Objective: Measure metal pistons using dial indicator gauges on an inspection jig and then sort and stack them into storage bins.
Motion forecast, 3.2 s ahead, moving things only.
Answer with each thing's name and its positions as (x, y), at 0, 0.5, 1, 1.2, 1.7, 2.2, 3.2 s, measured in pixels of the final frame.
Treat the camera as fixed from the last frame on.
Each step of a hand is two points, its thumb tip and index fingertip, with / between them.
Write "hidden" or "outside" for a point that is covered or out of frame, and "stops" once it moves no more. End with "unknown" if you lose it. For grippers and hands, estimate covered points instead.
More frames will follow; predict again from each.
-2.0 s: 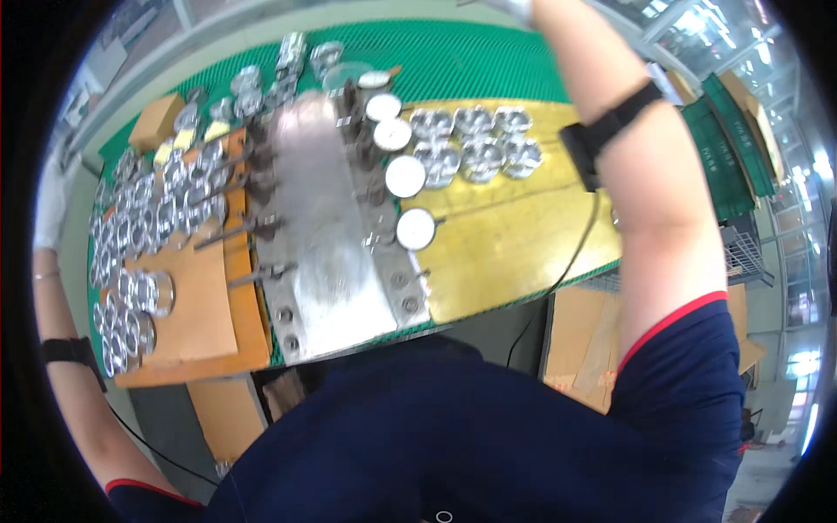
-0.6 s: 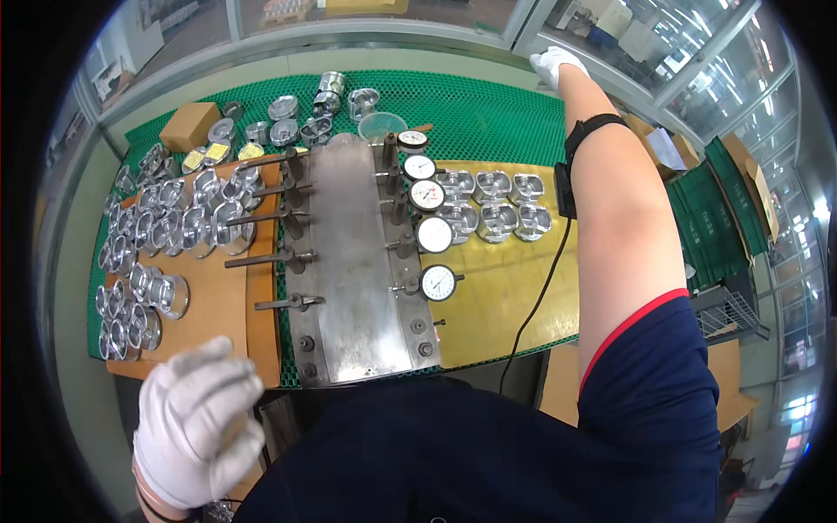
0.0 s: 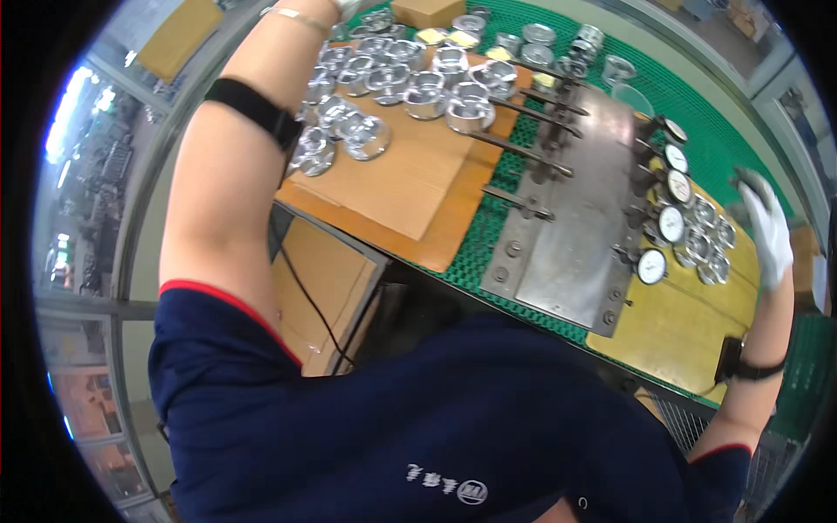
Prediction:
right hand: (745, 186)/(739, 172) (704, 298)/(702, 264) (529, 264)/(518, 225) (480, 245)/(473, 210) (411, 285)/(402, 259) (389, 304)/(376, 279) (439, 130)/(460, 141)

